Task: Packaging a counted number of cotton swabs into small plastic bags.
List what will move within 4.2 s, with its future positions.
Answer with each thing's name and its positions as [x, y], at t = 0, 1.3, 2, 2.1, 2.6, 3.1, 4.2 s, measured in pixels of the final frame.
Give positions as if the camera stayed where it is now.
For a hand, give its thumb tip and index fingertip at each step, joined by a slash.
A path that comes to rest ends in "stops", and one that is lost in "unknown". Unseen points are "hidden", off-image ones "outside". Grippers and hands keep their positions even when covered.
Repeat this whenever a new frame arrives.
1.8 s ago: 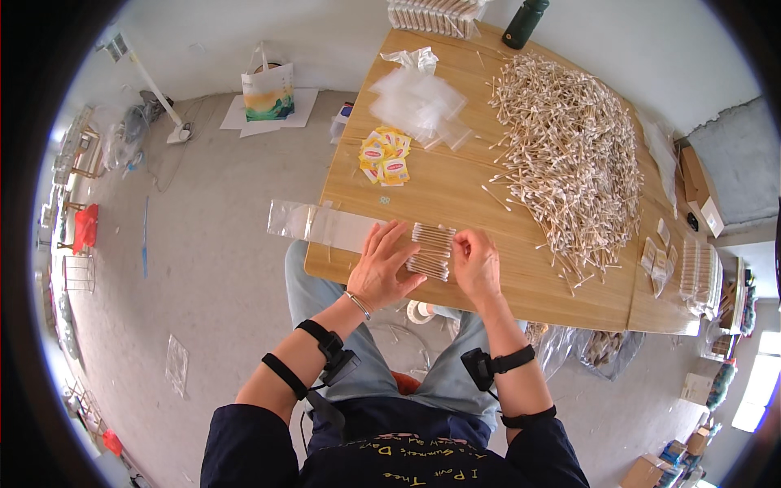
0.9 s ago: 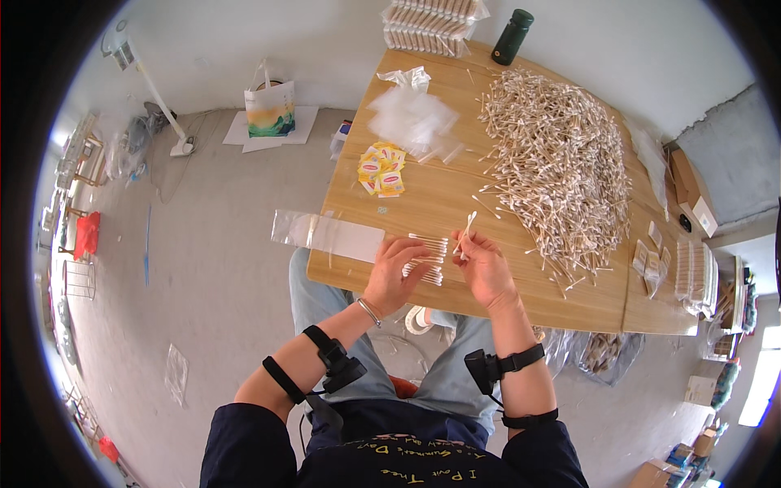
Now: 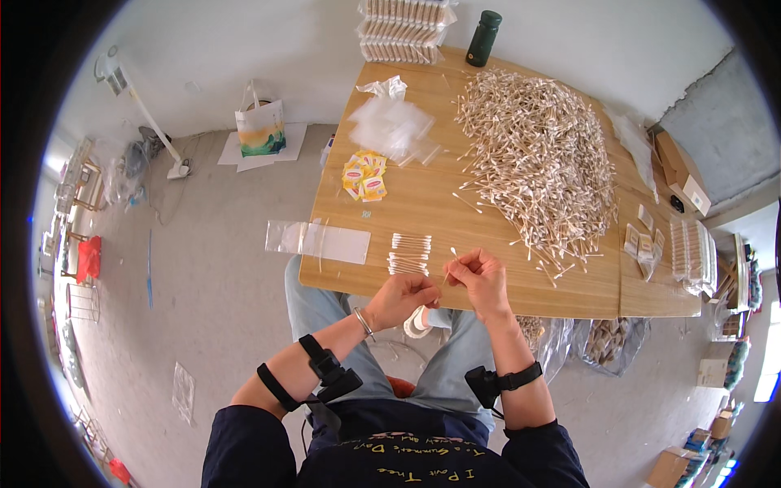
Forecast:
single cotton swab: [458, 262] [475, 259] hidden hidden hidden hidden hidden
left hand: [435, 289]/[436, 297] [401, 249]/[407, 239] [399, 246]/[405, 233] [397, 245]/[403, 231] [386, 250]/[387, 241] [388, 253]/[387, 235] [384, 238]/[392, 225]
right hand: [452, 263]/[457, 262] [476, 269]/[479, 267] [445, 258]/[439, 237] [441, 256]/[434, 233] [419, 254]/[417, 250] [419, 243]/[417, 240] [515, 307]/[511, 298]

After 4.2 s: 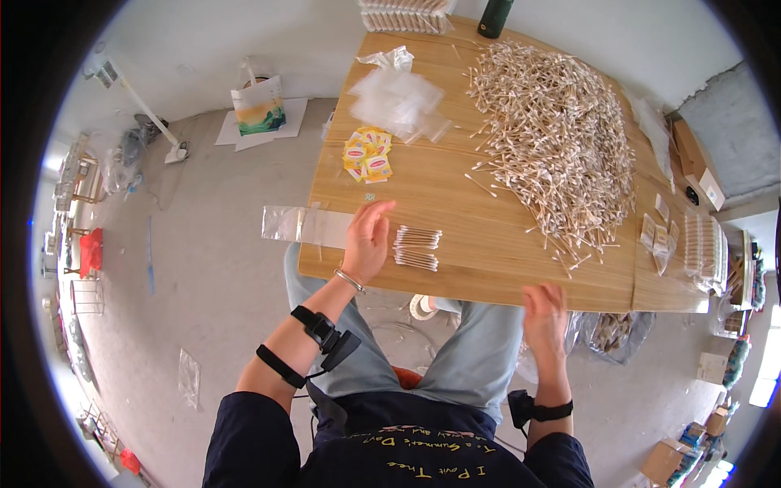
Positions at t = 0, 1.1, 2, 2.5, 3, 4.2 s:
left hand: [391, 222]/[399, 208] [382, 238]/[380, 216] [384, 240]/[384, 218] [386, 239]/[386, 219] [385, 229]/[384, 207] [380, 222]/[390, 203]
right hand: [528, 298]/[525, 289] [432, 263]/[432, 241] [430, 252]/[431, 250] [448, 250]/[442, 244] [574, 333]/[577, 318] unknown

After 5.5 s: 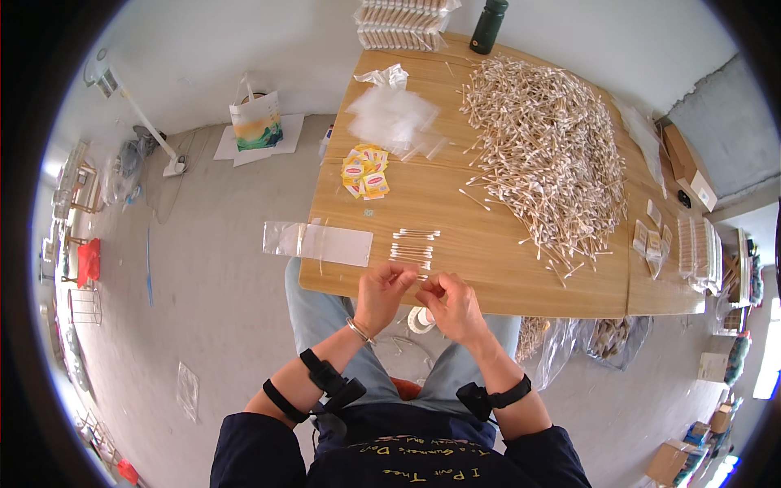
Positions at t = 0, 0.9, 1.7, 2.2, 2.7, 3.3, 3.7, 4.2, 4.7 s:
left hand: [413, 275]/[413, 270] [376, 233]/[379, 215] [372, 231]/[384, 215] [378, 235]/[388, 218] [371, 236]/[387, 216] [368, 235]/[385, 216] [372, 234]/[387, 216] [387, 260]/[375, 226] [399, 282]/[386, 237]
right hand: [424, 293]/[428, 290] [440, 242]/[436, 225] [491, 313]/[531, 289] [456, 254]/[466, 230] [438, 243]/[441, 219] [441, 238]/[437, 223] [447, 246]/[448, 232] [417, 274]/[416, 269] [419, 271]/[418, 269]

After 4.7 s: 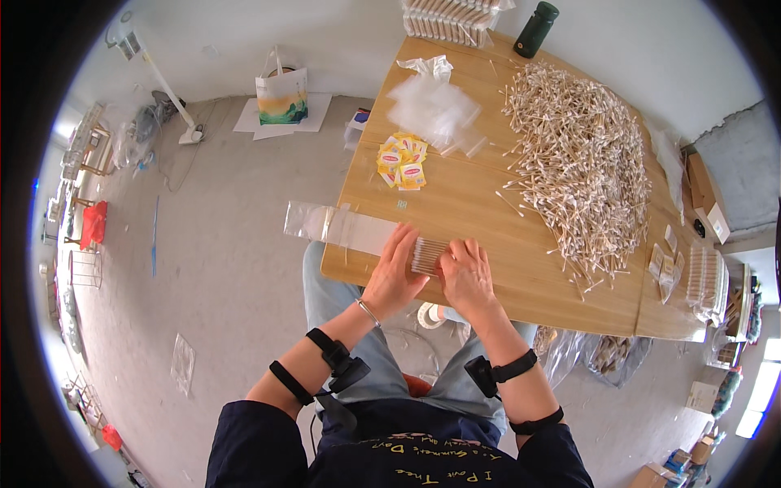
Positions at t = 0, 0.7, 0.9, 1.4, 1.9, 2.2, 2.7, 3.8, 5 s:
single cotton swab: hidden [473, 248] [484, 256] [477, 270] [463, 274] [460, 279] [499, 313] hidden hidden
left hand: [423, 278]/[416, 231] [427, 269]/[418, 229] [434, 269]/[428, 235] [451, 266]/[453, 260] [446, 258]/[455, 254] [447, 263]/[455, 262] [430, 266]/[427, 260] [422, 285]/[417, 270] [404, 235]/[406, 213]
right hand: [445, 269]/[445, 267] [470, 260]/[469, 253] [481, 261]/[479, 257] [475, 271]/[475, 271] [460, 277]/[459, 280] [456, 280]/[450, 283] [504, 319]/[495, 320] [434, 292]/[436, 290] [429, 271]/[455, 233]

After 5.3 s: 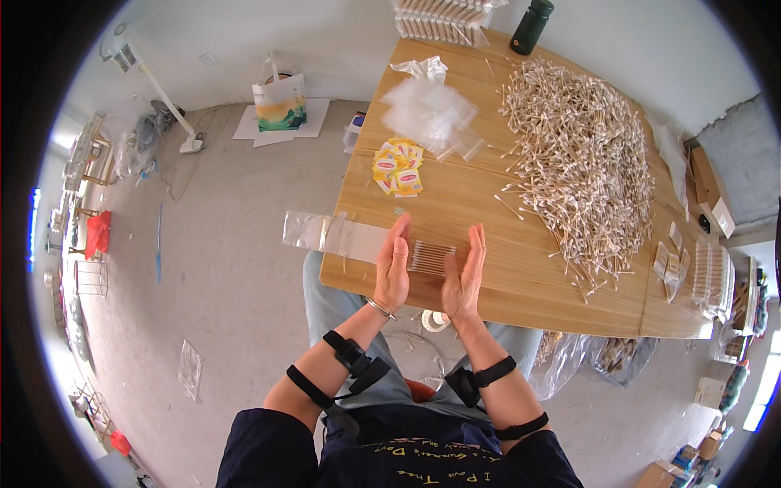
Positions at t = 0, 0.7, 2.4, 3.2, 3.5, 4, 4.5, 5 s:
left hand: [398, 238]/[405, 215] [421, 284]/[416, 251] [445, 302]/[426, 256] [421, 274]/[426, 239] [420, 269]/[423, 244] [413, 269]/[407, 237] [404, 250]/[398, 227] [403, 246]/[405, 225]
right hand: [443, 256]/[469, 227] [413, 290]/[446, 244] [423, 289]/[443, 248] [416, 289]/[445, 245] [414, 295]/[440, 248] [504, 214]/[509, 210] [436, 248]/[439, 230] [410, 292]/[434, 242]

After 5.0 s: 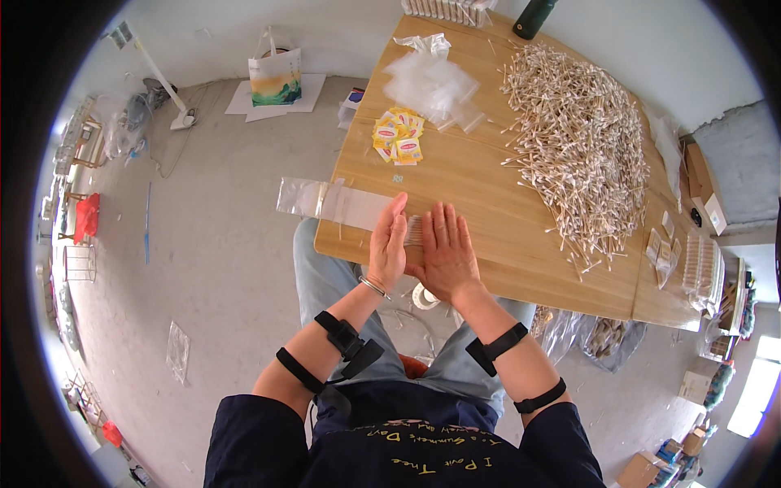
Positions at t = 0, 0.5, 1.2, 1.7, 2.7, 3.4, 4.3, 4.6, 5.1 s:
left hand: [399, 215]/[401, 195] [382, 214]/[395, 194] [379, 216]/[389, 199] [395, 248]/[398, 242] [399, 222]/[390, 193] [395, 211]/[399, 191] stops

